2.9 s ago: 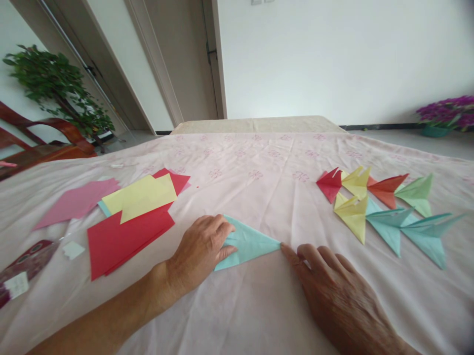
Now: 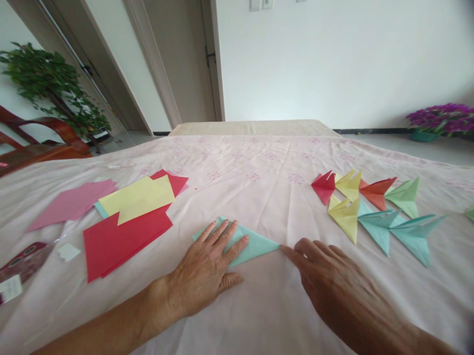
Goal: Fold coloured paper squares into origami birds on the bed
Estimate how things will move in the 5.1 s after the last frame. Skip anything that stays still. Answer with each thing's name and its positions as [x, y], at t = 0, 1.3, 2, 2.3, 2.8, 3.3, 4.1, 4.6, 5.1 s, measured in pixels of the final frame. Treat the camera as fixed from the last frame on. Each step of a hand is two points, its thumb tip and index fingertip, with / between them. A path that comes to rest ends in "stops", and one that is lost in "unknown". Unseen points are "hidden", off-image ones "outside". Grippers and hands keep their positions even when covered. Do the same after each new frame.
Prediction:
light blue origami paper: [237, 244] [227, 240] [237, 245] [235, 244] [245, 245] [235, 248] [230, 271] [238, 275] [244, 274]
left hand: [239, 277]/[249, 239] [258, 260]/[261, 230] [252, 271]/[243, 226] unknown
right hand: [308, 266]/[285, 256] [257, 282]/[249, 243] [260, 283]/[253, 244] [261, 285]/[258, 244] [303, 286]/[307, 245] [307, 286]/[305, 249] [271, 302]/[274, 252] [299, 308]/[288, 255] [302, 301]/[294, 251]

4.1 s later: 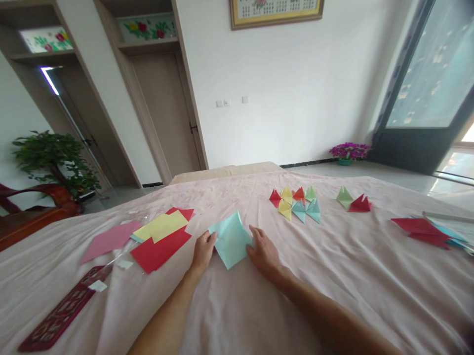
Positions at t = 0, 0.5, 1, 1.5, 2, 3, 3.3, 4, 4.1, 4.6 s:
light blue origami paper: [231, 240] [235, 236] [237, 235] stops
right hand: [251, 247]/[249, 227] [259, 238]/[255, 227] [260, 237]/[258, 225] [259, 236]/[259, 225] [258, 239]/[255, 227] [259, 238]/[253, 228] stops

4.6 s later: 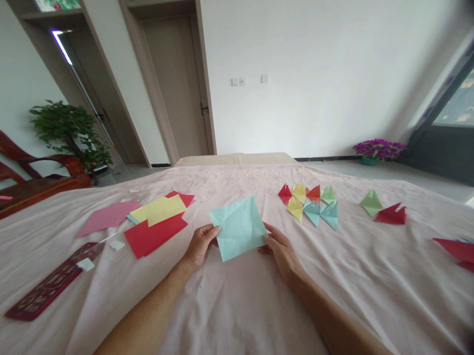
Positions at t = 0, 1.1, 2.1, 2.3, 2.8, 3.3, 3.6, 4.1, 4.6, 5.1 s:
light blue origami paper: [238, 228] [251, 259] [248, 246] stops
left hand: [221, 229]/[220, 238] [225, 283]/[239, 253] [234, 252]/[229, 259] [233, 245]/[223, 254] [233, 246]/[223, 251] [234, 244]/[224, 249] [233, 243]/[225, 249] [233, 242]/[225, 248] [236, 246]/[242, 247] [250, 293]/[250, 255]
right hand: [264, 237]/[260, 224] [266, 255]/[257, 247] [264, 250]/[273, 264] [264, 247]/[271, 257] [266, 248]/[256, 237] [266, 247]/[257, 241] [267, 247]/[257, 241] [267, 245]/[258, 240] [266, 247]/[258, 239] [262, 253]/[254, 244]

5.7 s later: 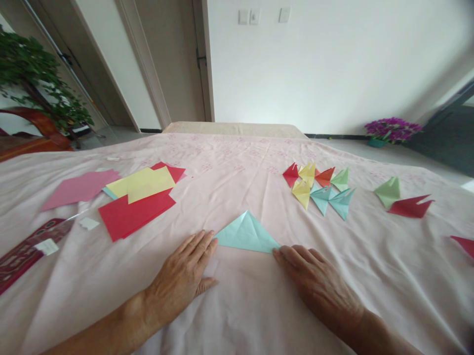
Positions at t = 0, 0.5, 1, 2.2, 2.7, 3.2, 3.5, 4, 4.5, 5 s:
light blue origami paper: [247, 234] [246, 235] [234, 268] [228, 276] [227, 257] [235, 268] [244, 277] [251, 292] [250, 282] [267, 235]
left hand: [213, 279]/[219, 245] [221, 245]/[220, 229] [201, 250]/[203, 209] [216, 292]/[222, 262] [202, 234]/[195, 212] [232, 233]/[220, 201] [247, 249]/[233, 212] [256, 266]/[250, 225] [245, 250]/[250, 227] [242, 252]/[240, 235]
right hand: [291, 270]/[275, 259] [277, 253]/[272, 230] [281, 264]/[271, 233] [269, 294]/[247, 273] [270, 267]/[252, 260] [268, 268]/[255, 264] [268, 267]/[260, 263] [270, 269]/[259, 257] [284, 263]/[285, 266] [293, 231]/[293, 234]

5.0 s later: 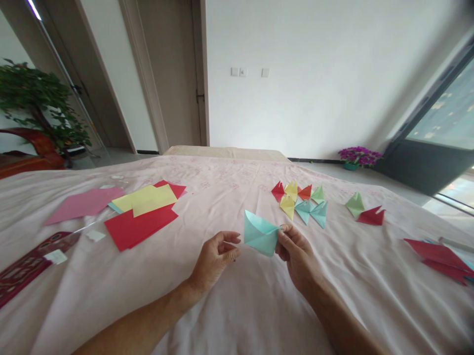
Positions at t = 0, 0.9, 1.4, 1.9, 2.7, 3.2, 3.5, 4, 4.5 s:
light blue origami paper: [260, 235] [252, 241] [253, 246] [252, 245] [250, 244] [250, 239] [251, 237] [252, 241] [255, 244]
left hand: [241, 250]/[238, 238] [237, 240]/[237, 237] [241, 244]/[238, 236] [240, 257]/[237, 245] [236, 247]/[240, 240] [234, 243]/[240, 233] [234, 241]/[231, 240] [234, 243]/[237, 244] [240, 247]/[239, 248]
right hand: [279, 229]/[280, 234] [270, 234]/[271, 238] [267, 236]/[269, 240] [265, 235]/[267, 241] [265, 235]/[266, 242] [267, 234]/[268, 241] [267, 234]/[268, 241] [267, 233]/[268, 240] [263, 241]/[265, 241]

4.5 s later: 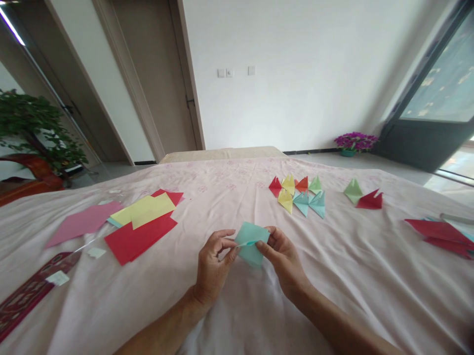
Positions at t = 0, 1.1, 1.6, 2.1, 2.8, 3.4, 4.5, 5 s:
light blue origami paper: [252, 243] [243, 231] [249, 234] [254, 236] [250, 235] [248, 242] [237, 224] [233, 222]
left hand: [237, 247]/[237, 249] [233, 237]/[230, 241] [241, 243]/[239, 244] [247, 249]/[248, 247] [243, 246]/[242, 246] [247, 251]/[243, 257] [238, 227]/[237, 229] [230, 227]/[231, 226]
right hand: [259, 239]/[262, 239] [249, 258]/[248, 240] [249, 247]/[251, 243] [251, 243]/[257, 233] [254, 248]/[265, 223] [254, 255]/[257, 260] [265, 230]/[261, 221] [261, 237]/[256, 228]

